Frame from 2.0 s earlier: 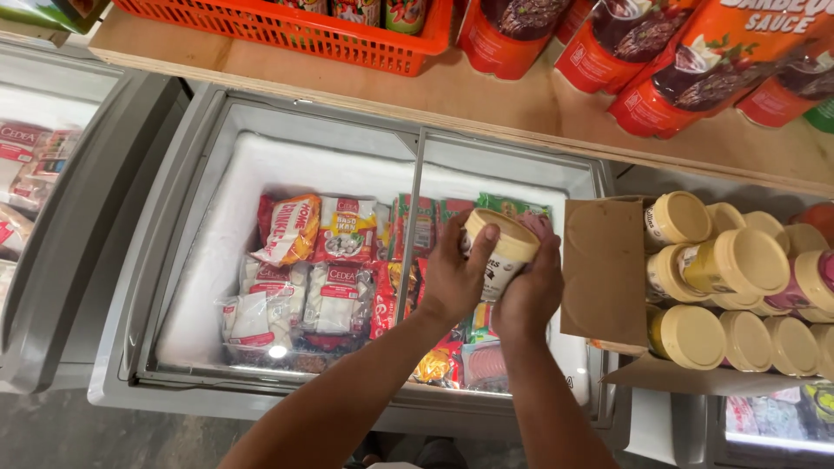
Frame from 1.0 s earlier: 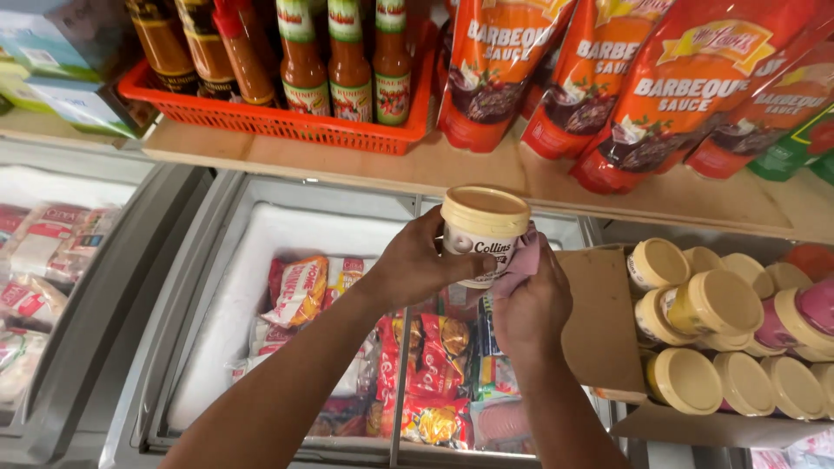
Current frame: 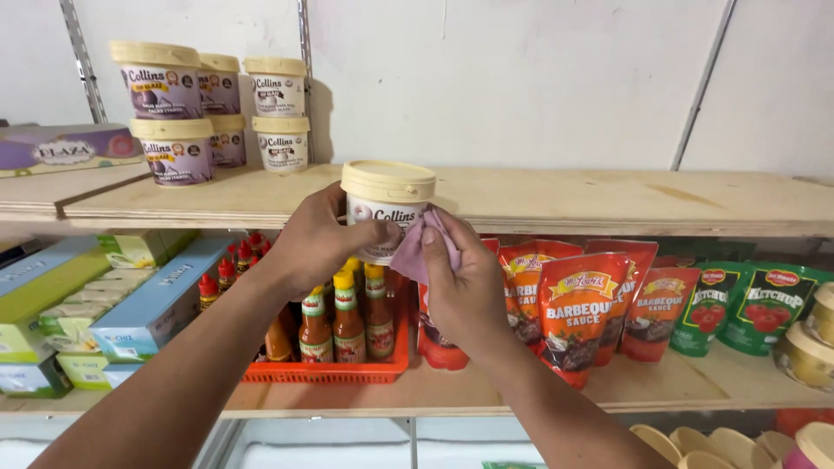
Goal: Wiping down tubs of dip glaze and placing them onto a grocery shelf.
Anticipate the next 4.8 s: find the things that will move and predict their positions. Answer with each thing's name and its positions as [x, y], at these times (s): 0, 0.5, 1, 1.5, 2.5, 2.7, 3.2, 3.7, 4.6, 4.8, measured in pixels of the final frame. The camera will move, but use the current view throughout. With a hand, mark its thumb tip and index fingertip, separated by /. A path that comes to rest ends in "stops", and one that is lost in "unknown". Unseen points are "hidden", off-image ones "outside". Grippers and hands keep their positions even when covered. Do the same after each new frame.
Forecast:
white Collins dip glaze tub: [387, 208] [298, 143] [278, 154] [257, 147] [250, 147] stops
pink wiping cloth: [422, 248] [344, 192] [409, 217] stops
left hand: [391, 232]/[387, 198] [301, 157]/[305, 145] [278, 168]/[284, 156] [279, 183]/[261, 167] [278, 186]/[236, 178] [271, 186]/[228, 185] stops
right hand: [431, 233]/[425, 210] [355, 187]/[358, 150] [313, 197]/[304, 185] [311, 200]/[309, 189] stops

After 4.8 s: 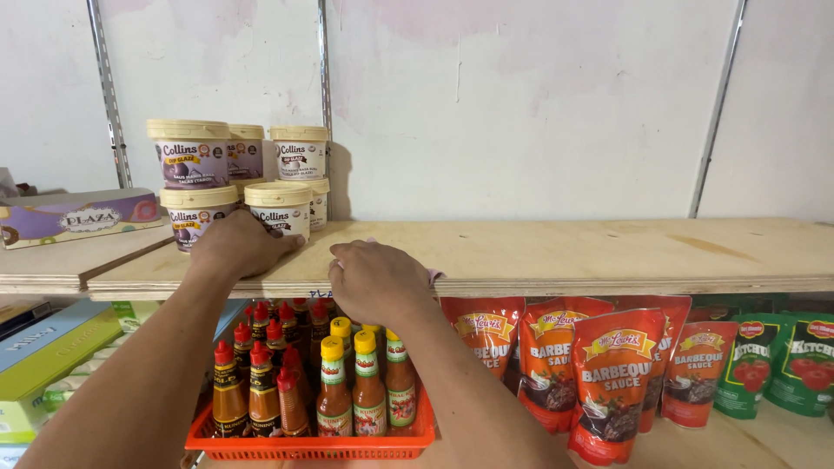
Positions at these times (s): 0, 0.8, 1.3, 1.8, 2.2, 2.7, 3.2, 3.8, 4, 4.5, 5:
white Collins dip glaze tub: [279, 212] [302, 202] [302, 202] hidden hidden hidden hidden hidden hidden hidden hidden
pink wiping cloth: [433, 275] [425, 234] [570, 304] [731, 454] outside outside outside outside outside outside outside
left hand: [303, 244]/[260, 242] [318, 257]/[296, 272] [512, 313]/[477, 262] outside/[695, 465] outside outside outside outside outside outside outside
right hand: [340, 267]/[339, 253] [383, 264]/[385, 247] [568, 288]/[564, 258] [729, 440]/[713, 412] outside outside outside outside outside outside outside

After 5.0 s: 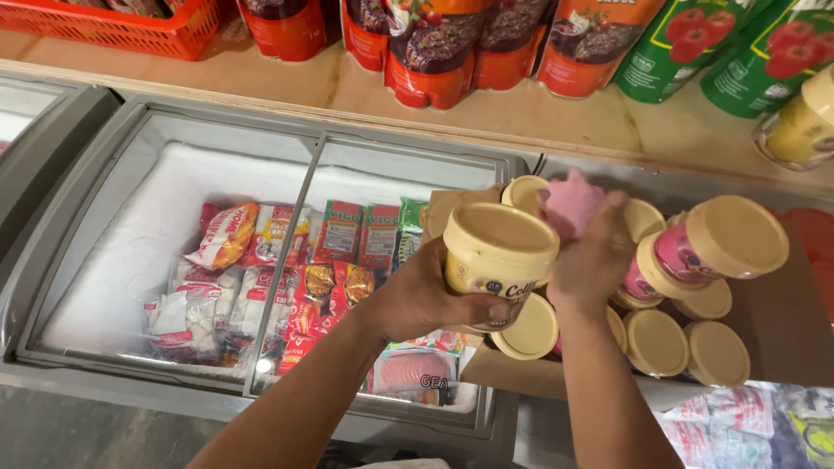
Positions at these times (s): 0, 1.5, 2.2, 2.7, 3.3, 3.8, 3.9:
pink wiping cloth: [571, 206] [506, 179] [522, 200] [543, 207] [471, 219] [535, 204] [532, 197]
yellow Collins dip glaze tub: [496, 258] [473, 225] [465, 211] [463, 199] [476, 187] [447, 199] [447, 201]
left hand: [506, 316]/[514, 252] [435, 156]/[506, 179] [429, 145]/[502, 178] [408, 146]/[490, 172] [446, 151]/[459, 171] [389, 145]/[466, 168] [390, 146]/[465, 167]
right hand: [602, 192]/[568, 191] [522, 219]/[555, 166] [488, 259]/[542, 189] [538, 223]/[585, 176] [471, 242]/[496, 198] [563, 233]/[588, 159] [566, 231]/[596, 155]

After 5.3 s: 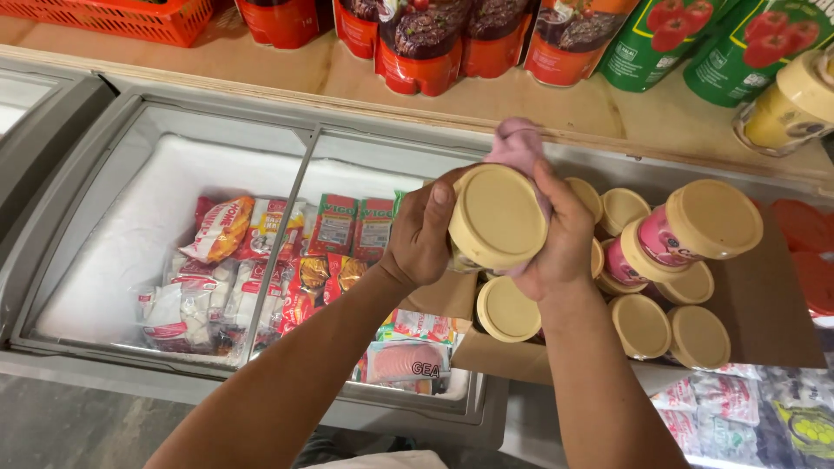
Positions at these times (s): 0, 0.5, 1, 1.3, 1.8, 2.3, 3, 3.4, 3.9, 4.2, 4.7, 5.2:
pink wiping cloth: [519, 149] [515, 152] [492, 189] [480, 197] [446, 199] [334, 178] outside outside outside outside outside outside
yellow Collins dip glaze tub: [495, 219] [476, 213] [468, 237] [455, 230] [411, 200] [291, 93] outside hidden hidden hidden hidden outside
left hand: [439, 180]/[483, 169] [437, 161]/[487, 178] [449, 174]/[471, 200] [433, 183]/[480, 214] [399, 185]/[439, 225] [258, 70]/[337, 107] outside outside unknown
right hand: [548, 163]/[506, 144] [537, 175]/[513, 167] [515, 188]/[496, 187] [503, 195]/[485, 185] [516, 183]/[466, 211] [311, 114]/[361, 55] outside outside outside outside outside outside

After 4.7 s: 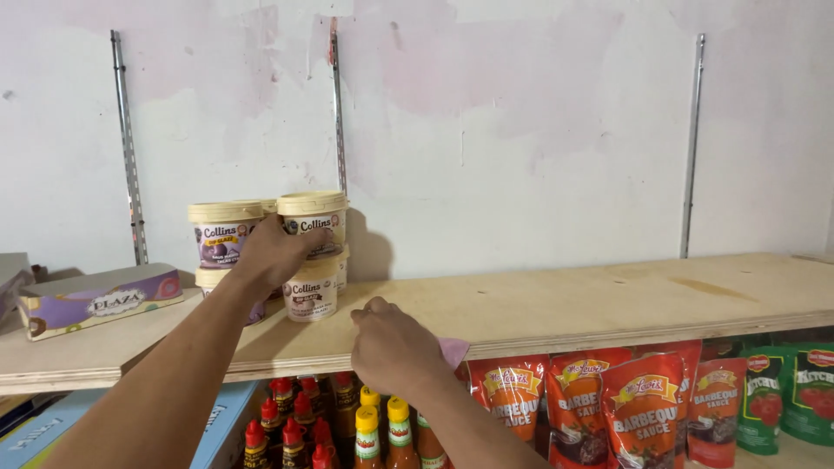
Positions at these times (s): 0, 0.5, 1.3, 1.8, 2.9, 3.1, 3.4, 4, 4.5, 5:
pink wiping cloth: [451, 352] [453, 356] [455, 357] [460, 358] [463, 357] [464, 347] [448, 349] [658, 403] outside outside
left hand: [326, 235]/[303, 226] [326, 243]/[297, 232] [332, 251]/[296, 236] [338, 308]/[254, 261] [347, 310]/[262, 266] [353, 331]/[326, 326] [395, 333]/[357, 334] [654, 357]/[610, 301] [777, 393]/[736, 339] outside
right hand: [369, 340]/[360, 315] [369, 349]/[362, 321] [370, 346]/[364, 321] [372, 343]/[366, 322] [379, 346]/[368, 324] [382, 344]/[368, 320] [453, 336]/[451, 304] [702, 329]/[681, 303] [805, 378]/[779, 355] outside

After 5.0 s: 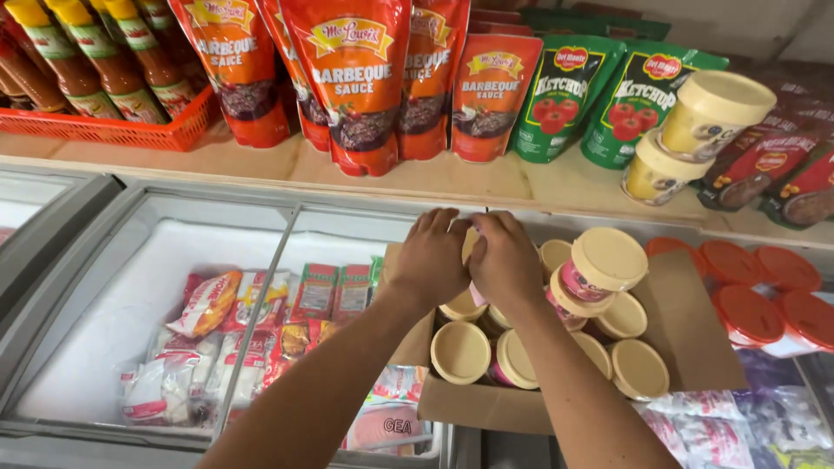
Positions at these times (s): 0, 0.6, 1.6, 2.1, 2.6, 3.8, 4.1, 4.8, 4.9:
pink wiping cloth: [477, 292] hidden hidden hidden hidden [359, 295] [292, 279] [283, 310] [262, 315]
pink Collins dip glaze tub: [599, 266] [599, 266] [599, 266] [567, 246] [475, 226] [469, 271] stops
pink Collins dip glaze tub: [573, 298] [573, 298] [553, 283] hidden hidden [322, 276] [293, 301] [261, 331] hidden
left hand: [469, 256]/[463, 220] [478, 320]/[455, 257] [551, 305]/[538, 240] [561, 298]/[544, 255] [477, 271]/[451, 227] [356, 313]/[352, 272] [332, 333]/[332, 285] [266, 325]/[289, 308] [272, 319]/[298, 328]
right hand: [484, 237]/[473, 215] [481, 294]/[476, 271] [557, 287]/[554, 267] [534, 263]/[560, 227] [442, 245]/[469, 205] [366, 276]/[343, 249] [299, 267]/[299, 243] [256, 305]/[285, 303] [239, 316]/[269, 309]

